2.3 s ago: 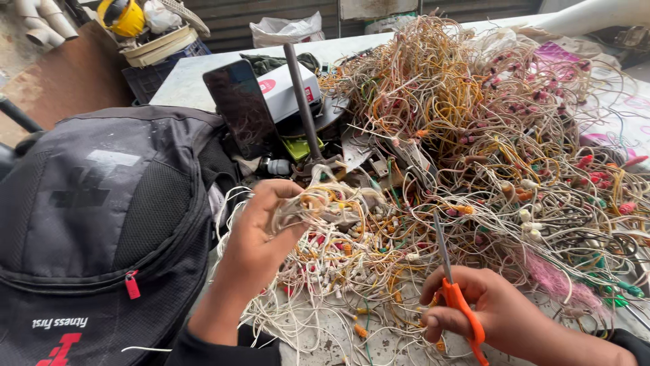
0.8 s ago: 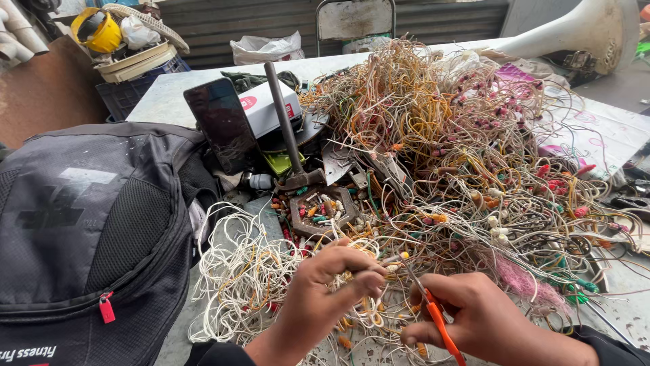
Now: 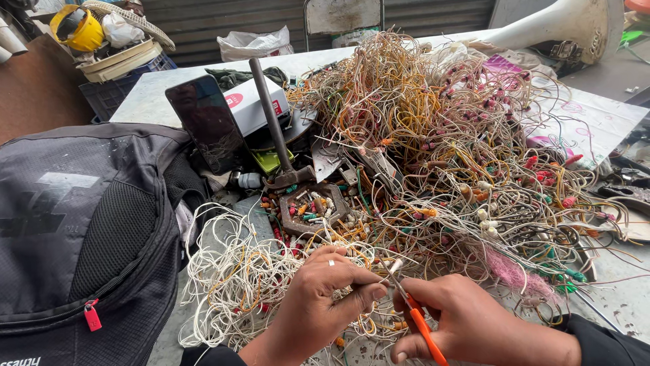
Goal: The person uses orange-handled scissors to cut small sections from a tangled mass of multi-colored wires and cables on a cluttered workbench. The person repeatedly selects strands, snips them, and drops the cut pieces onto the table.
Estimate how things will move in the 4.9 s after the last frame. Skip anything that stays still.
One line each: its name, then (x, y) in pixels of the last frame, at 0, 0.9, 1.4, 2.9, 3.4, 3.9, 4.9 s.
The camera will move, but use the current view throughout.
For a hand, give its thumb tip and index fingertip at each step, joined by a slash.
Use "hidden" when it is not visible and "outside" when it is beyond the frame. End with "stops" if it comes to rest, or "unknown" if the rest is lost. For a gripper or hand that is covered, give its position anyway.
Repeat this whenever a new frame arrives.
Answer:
orange-handled scissors: (410, 304) (421, 293) (414, 308) (416, 300) (413, 300) (416, 300) (421, 290)
bundle of white and yellow wires: (355, 266) (312, 244) (297, 242) (254, 246) (265, 258) (277, 259) (253, 254)
left hand: (382, 295)/(378, 290) (307, 240)/(302, 212) (273, 214)/(288, 197) (228, 206)/(241, 187) (232, 205)/(256, 217) (273, 253)/(262, 213) (276, 252)/(280, 219)
right hand: (397, 359)/(421, 314) (401, 331)/(406, 302) (402, 347)/(415, 310) (408, 332)/(433, 307) (406, 331)/(436, 309) (407, 331)/(434, 308) (397, 321)/(424, 294)

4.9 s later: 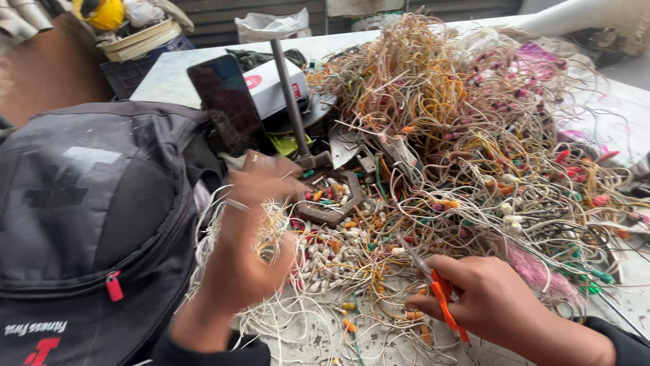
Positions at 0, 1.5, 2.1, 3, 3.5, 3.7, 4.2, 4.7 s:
orange-handled scissors: (434, 279) (458, 242) (461, 234) (435, 295) (436, 295) (437, 302) stops
bundle of white and yellow wires: (266, 232) (228, 233) (227, 238) (222, 235) stops
left hand: (289, 231)/(295, 197) (75, 197)/(105, 205) (170, 216)/(195, 231) (330, 244)/(324, 237) (299, 212)/(309, 194) (293, 212)/(302, 202) (241, 207)/(245, 208) (257, 214)/(279, 190)
right hand: (407, 308)/(436, 282) (423, 264)/(433, 237) (434, 261)/(436, 239) (423, 345)/(407, 301) (421, 343)/(406, 297) (422, 346)/(405, 297) stops

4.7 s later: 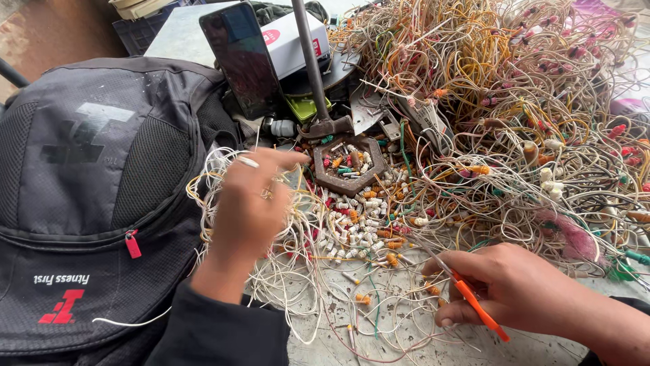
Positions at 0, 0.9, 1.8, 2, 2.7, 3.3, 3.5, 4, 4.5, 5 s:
orange-handled scissors: (460, 284) (490, 238) (451, 267) (454, 265) (452, 266) (510, 231) (553, 222) (631, 208) (610, 214) (584, 207)
few wire strands with white connectors: hidden (398, 244) (411, 189) (418, 201) (430, 215) (380, 203) (381, 203) hidden hidden hidden
left hand: (279, 178)/(302, 154) (383, 256)/(372, 243) (398, 198)/(398, 185) (407, 211)/(407, 195) (421, 230)/(426, 211) (388, 208)/(391, 189) (395, 202)/(399, 181) (454, 247)/(480, 249) (496, 299)/(534, 288) (488, 284)/(495, 281)
right hand: (440, 324)/(422, 273) (453, 268)/(442, 230) (444, 304)/(436, 292) (445, 303)/(443, 294) (448, 305)/(443, 292) (495, 261)/(468, 253) (556, 250)/(494, 235) (629, 237)/(551, 191) (604, 257)/(526, 200) (583, 242)/(515, 201)

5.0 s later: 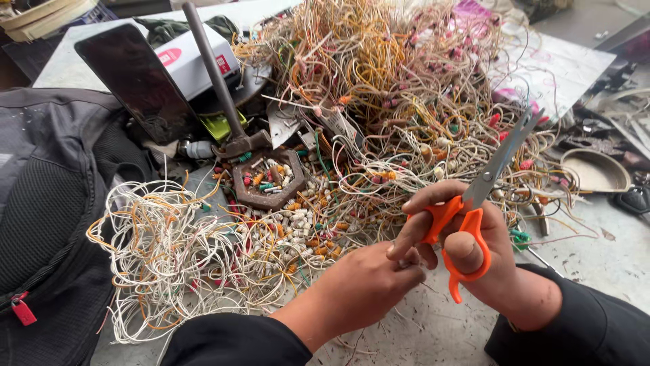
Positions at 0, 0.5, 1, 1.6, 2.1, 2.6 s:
orange-handled scissors: (466, 205) (441, 218) (378, 273) (378, 270) (382, 266) (387, 257)
thin wire with dark red connector: (414, 268) (376, 226) (326, 201) (347, 218) (355, 224) (352, 218)
left hand: (407, 286)/(413, 281) (363, 222)/(370, 211) (322, 214)/(321, 192) (346, 234)/(341, 213) (350, 236)/(347, 224) (344, 233)/(343, 214)
right hand: (464, 243)/(416, 204) (433, 259)/(393, 224) (366, 326)/(369, 286) (365, 324)/(370, 283) (361, 319)/(386, 269) (363, 315)/(390, 260)

